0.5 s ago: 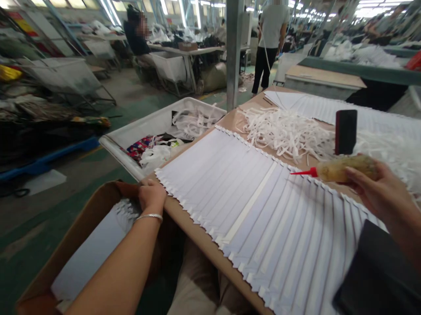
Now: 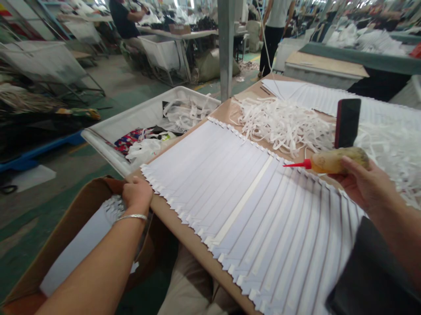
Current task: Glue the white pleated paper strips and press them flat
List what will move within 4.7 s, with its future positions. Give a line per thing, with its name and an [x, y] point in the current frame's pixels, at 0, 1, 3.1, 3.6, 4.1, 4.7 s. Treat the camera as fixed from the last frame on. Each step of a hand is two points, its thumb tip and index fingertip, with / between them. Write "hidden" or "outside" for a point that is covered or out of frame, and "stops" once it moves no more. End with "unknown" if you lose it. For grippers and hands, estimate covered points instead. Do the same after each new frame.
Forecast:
glue squeeze bottle with red nozzle: [335, 162] [326, 159] [314, 218] [301, 251] [311, 199] [319, 159]
right hand: [340, 159]/[345, 154] [327, 156]/[333, 154] [315, 220]/[323, 205] [299, 266]/[310, 226] unknown

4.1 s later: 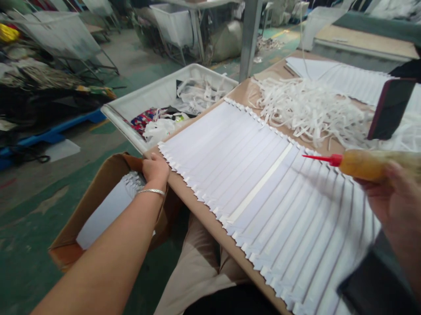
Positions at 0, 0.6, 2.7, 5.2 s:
glue squeeze bottle with red nozzle: [333, 190] [346, 149] [364, 161] hidden

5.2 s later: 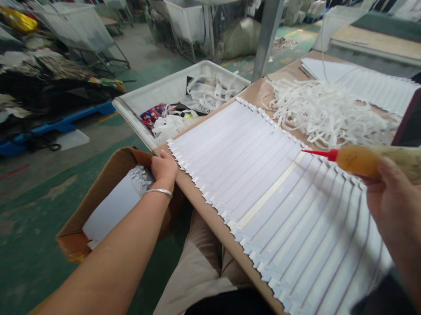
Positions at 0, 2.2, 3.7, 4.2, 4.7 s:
glue squeeze bottle with red nozzle: hidden [354, 186] [317, 175] [289, 204] hidden

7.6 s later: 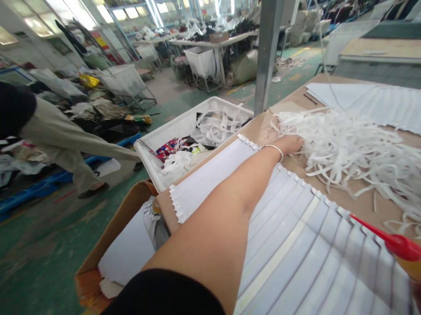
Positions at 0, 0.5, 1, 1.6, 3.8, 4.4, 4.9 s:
glue squeeze bottle with red nozzle: hidden hidden [362, 190] [337, 178] [333, 175] [315, 189] [289, 223]
left hand: [303, 141]/[299, 143] [202, 160]/[205, 161] [167, 189]/[169, 192] stops

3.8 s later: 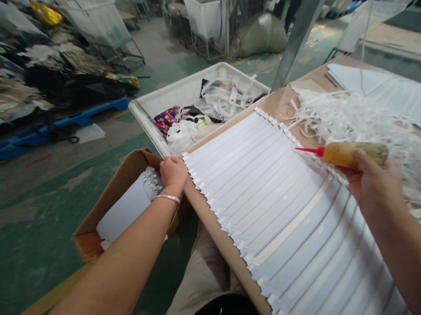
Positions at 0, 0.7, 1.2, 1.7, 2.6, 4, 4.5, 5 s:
glue squeeze bottle with red nozzle: [352, 155] [337, 165] [309, 193] [294, 223] [335, 152] [317, 196] [335, 143] [326, 146]
right hand: [351, 153]/[369, 150] [337, 163]/[352, 159] [311, 195]/[324, 183] [290, 240]/[313, 204] [335, 148]/[350, 146] [306, 204]/[349, 186] [335, 139]/[344, 136] [326, 142]/[341, 140]

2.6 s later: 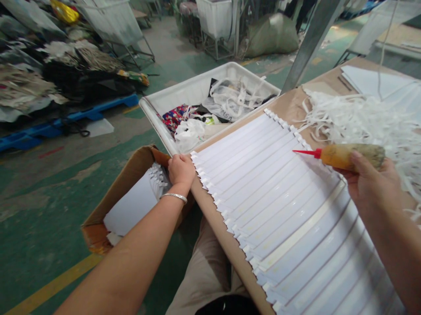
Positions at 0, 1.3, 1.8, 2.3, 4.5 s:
glue squeeze bottle with red nozzle: [349, 157] [329, 203] [349, 148] [340, 152] [334, 143]
right hand: [349, 154]/[365, 153] [317, 211]/[365, 195] [350, 145]/[359, 142] [340, 147]/[356, 146] [331, 140]/[351, 138]

